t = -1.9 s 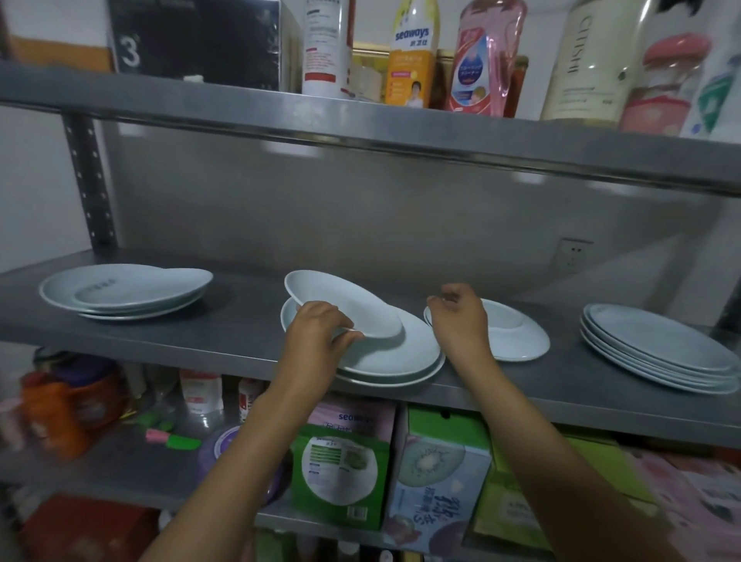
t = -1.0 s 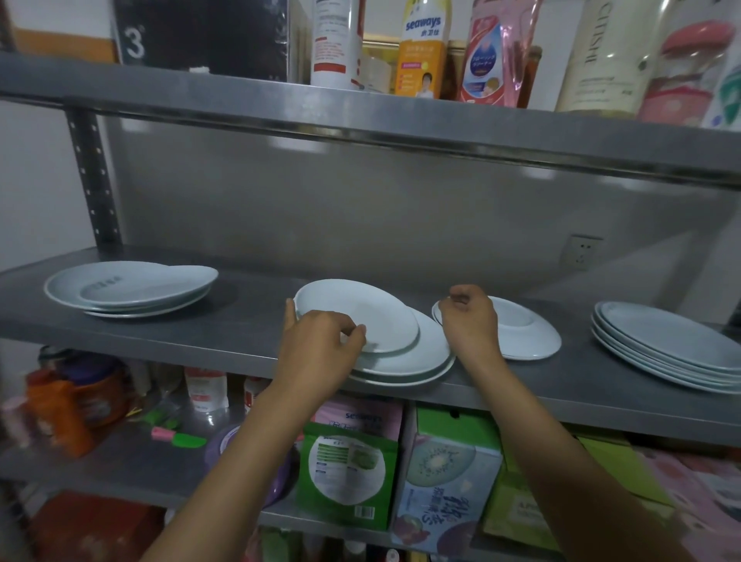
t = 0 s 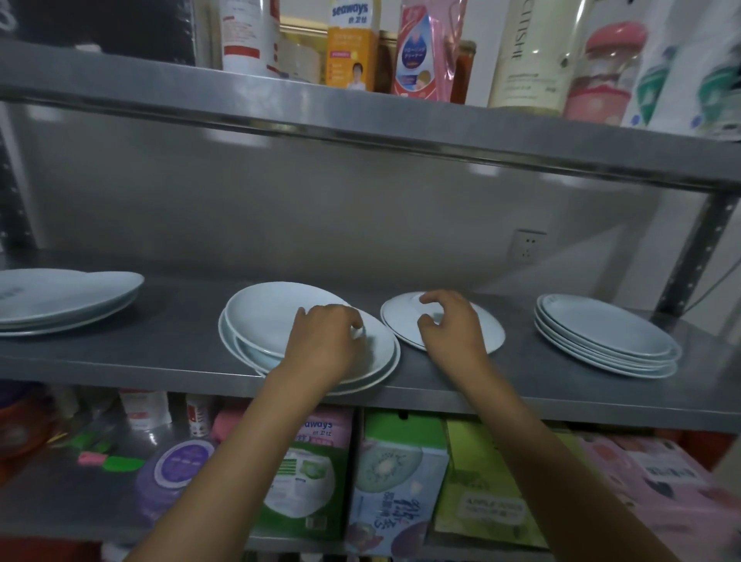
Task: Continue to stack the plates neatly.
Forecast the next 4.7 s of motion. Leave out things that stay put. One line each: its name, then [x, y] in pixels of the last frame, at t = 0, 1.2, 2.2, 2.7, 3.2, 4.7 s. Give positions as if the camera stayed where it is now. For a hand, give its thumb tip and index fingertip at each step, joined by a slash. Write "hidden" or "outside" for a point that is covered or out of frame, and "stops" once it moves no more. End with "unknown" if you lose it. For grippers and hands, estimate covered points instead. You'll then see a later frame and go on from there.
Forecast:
small plain pale blue plate: [287, 317] [303, 281] outside [11, 287] [34, 285] [34, 285]
left hand: [358, 332]/[360, 326] [291, 310]/[291, 322] outside outside outside [431, 327]/[442, 290]
right hand: [425, 316]/[419, 299] [367, 297]/[372, 263] [105, 312]/[115, 294] [100, 321]/[112, 301] [107, 319]/[119, 297] [467, 356]/[455, 315]

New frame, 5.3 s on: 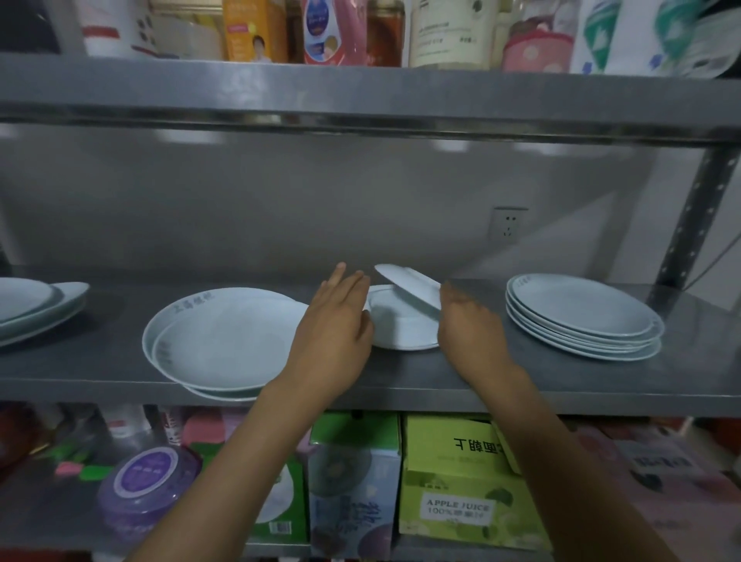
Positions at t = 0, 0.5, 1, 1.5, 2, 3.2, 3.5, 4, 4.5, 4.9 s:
large pale blue plate with lettering: [417, 286] [438, 245] [368, 260] [267, 261] [233, 304] [236, 322] stops
small pale blue plate with lettering: [399, 319] [399, 319] [399, 319] [399, 319] [399, 319] [399, 319] [401, 328] [398, 326] [408, 279] [411, 255]
left hand: [361, 308]/[364, 269] [372, 307]/[390, 267] [381, 327]/[366, 293] [281, 314]/[274, 306] [245, 351]/[235, 336] [357, 324]/[360, 326] [379, 330]/[381, 340] [374, 314]/[381, 319] [379, 308]/[389, 305] [392, 310]/[391, 273]
right hand: [455, 312]/[448, 283] [480, 262]/[474, 249] [411, 288]/[412, 268] [322, 274]/[322, 290] [326, 285]/[331, 285] [383, 342]/[393, 308] [405, 350]/[399, 342] [393, 351]/[391, 319] [443, 302]/[432, 268] [442, 282]/[447, 262]

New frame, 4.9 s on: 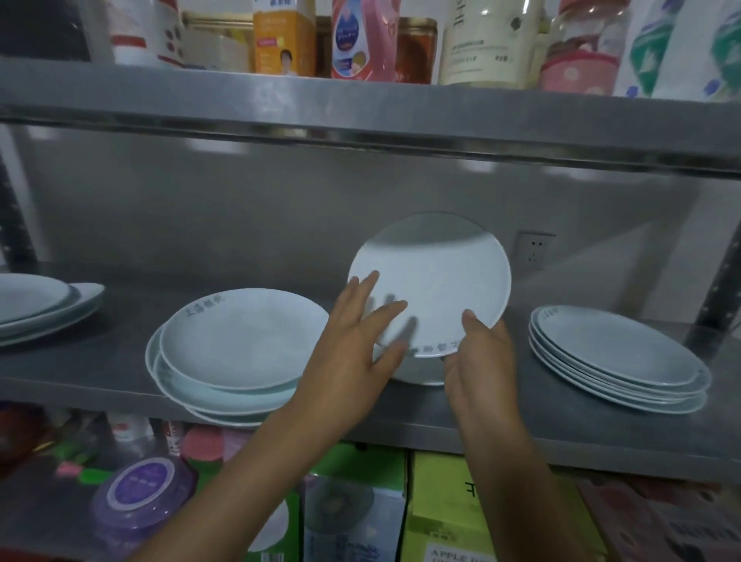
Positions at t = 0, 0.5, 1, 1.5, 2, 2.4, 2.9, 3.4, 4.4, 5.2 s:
small pale blue plate with lettering: [430, 284] [302, 268] outside outside outside outside [21, 293] stops
oval pale blue plate: [419, 369] [419, 369] [419, 369] [419, 369] [419, 369] [419, 369] [419, 369] [419, 369] [422, 343] [381, 300]
left hand: [406, 339]/[406, 299] [312, 328]/[297, 306] outside outside outside outside outside [92, 301]/[121, 286] [406, 373]/[414, 352] [355, 340]/[348, 334]
right hand: [461, 311]/[468, 290] [353, 285]/[341, 277] [44, 274]/[54, 270] [56, 366]/[74, 346] [63, 355]/[79, 348] [63, 354]/[79, 351] [54, 352]/[69, 346] [137, 294]/[133, 280] [448, 383]/[443, 373] [411, 360]/[409, 340]

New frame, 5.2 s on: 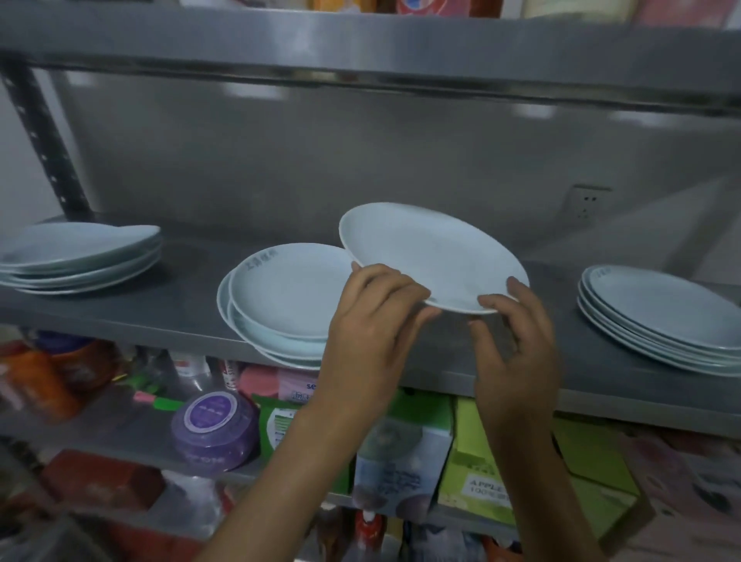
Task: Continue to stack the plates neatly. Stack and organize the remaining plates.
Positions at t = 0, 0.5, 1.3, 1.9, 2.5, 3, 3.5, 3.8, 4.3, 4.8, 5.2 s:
oval pale blue plate: [433, 257] [338, 284] [317, 298] stops
small pale blue plate with lettering: [671, 306] [671, 306] [671, 306] [671, 306] [671, 306] [671, 306] [677, 310] [672, 314] [551, 257] [317, 242] [29, 266]
left hand: [428, 298]/[417, 292] [321, 324]/[314, 314] [316, 356]/[310, 331] [440, 410]/[459, 361] [620, 391]/[631, 351] [642, 367]/[647, 321] [638, 355]/[643, 316] [647, 348]/[644, 306] [562, 300]/[545, 263] [307, 298]/[276, 281] [26, 325]/outside
right hand: [474, 318]/[476, 299] [444, 343]/[457, 317] [449, 345]/[447, 338] [487, 389]/[492, 365] outside [684, 345]/[704, 328] [709, 357]/[720, 346] [713, 355]/[731, 347] [596, 314]/[610, 300] [356, 294]/[366, 260] [126, 335]/[172, 270]

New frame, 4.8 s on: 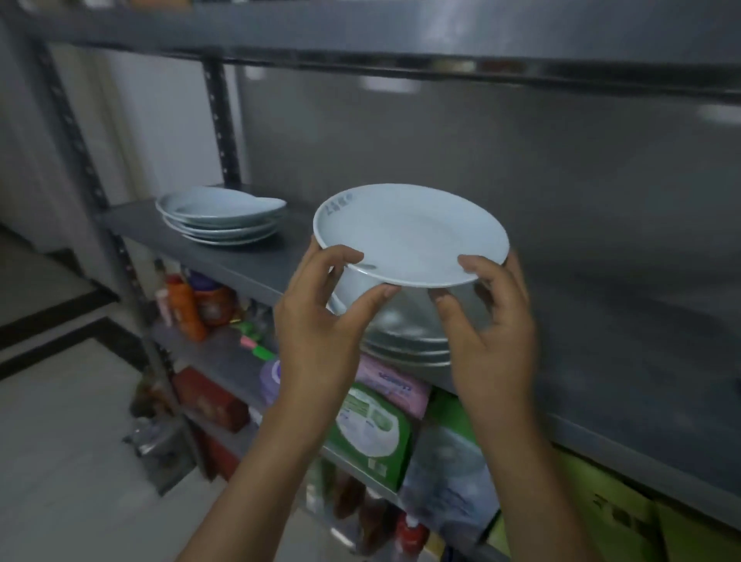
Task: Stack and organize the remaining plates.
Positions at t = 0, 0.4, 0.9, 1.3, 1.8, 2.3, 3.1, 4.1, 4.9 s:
small pale blue plate with lettering: [411, 234] [203, 217] [189, 183] [211, 198] [221, 204] stops
left hand: [389, 285]/[363, 263] [176, 260]/[140, 242] [156, 205]/[135, 191] [181, 200]/[168, 188] [178, 212]/[162, 190] [183, 253]/[173, 221] [312, 375]/[308, 330] outside outside
right hand: [439, 293]/[457, 259] [239, 285]/[282, 239] [243, 263]/[250, 263] [250, 260]/[254, 265] [251, 262]/[257, 265] [243, 266]/[252, 273] [345, 393]/[349, 351] outside outside

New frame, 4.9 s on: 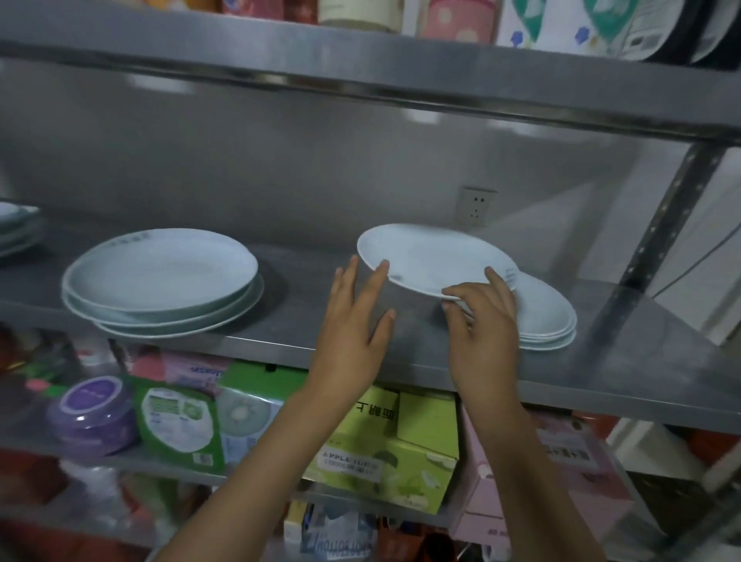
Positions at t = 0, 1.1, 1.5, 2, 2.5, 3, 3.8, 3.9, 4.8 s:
small pale blue plate with lettering: [437, 261] [166, 242] [174, 243] [180, 254] [187, 257] stops
small pale blue plate with lettering: [538, 305] [538, 305] [538, 305] [538, 305] [538, 305] [538, 305] [530, 300] [530, 299] outside
left hand: [394, 308]/[387, 258] [153, 263]/[131, 254] [159, 270]/[140, 261] [155, 292]/[163, 288] [320, 306]/[331, 280] [470, 317]/[471, 293] [482, 323]/[481, 304] [477, 323]/[478, 305] [20, 256]/[4, 245]
right hand: [454, 305]/[442, 296] [223, 266]/[222, 230] [278, 289]/[285, 267] [290, 309]/[293, 297] [369, 305]/[369, 286] [504, 326]/[519, 304] [518, 337]/[518, 327] [516, 336]/[516, 325] [146, 312]/[154, 273]

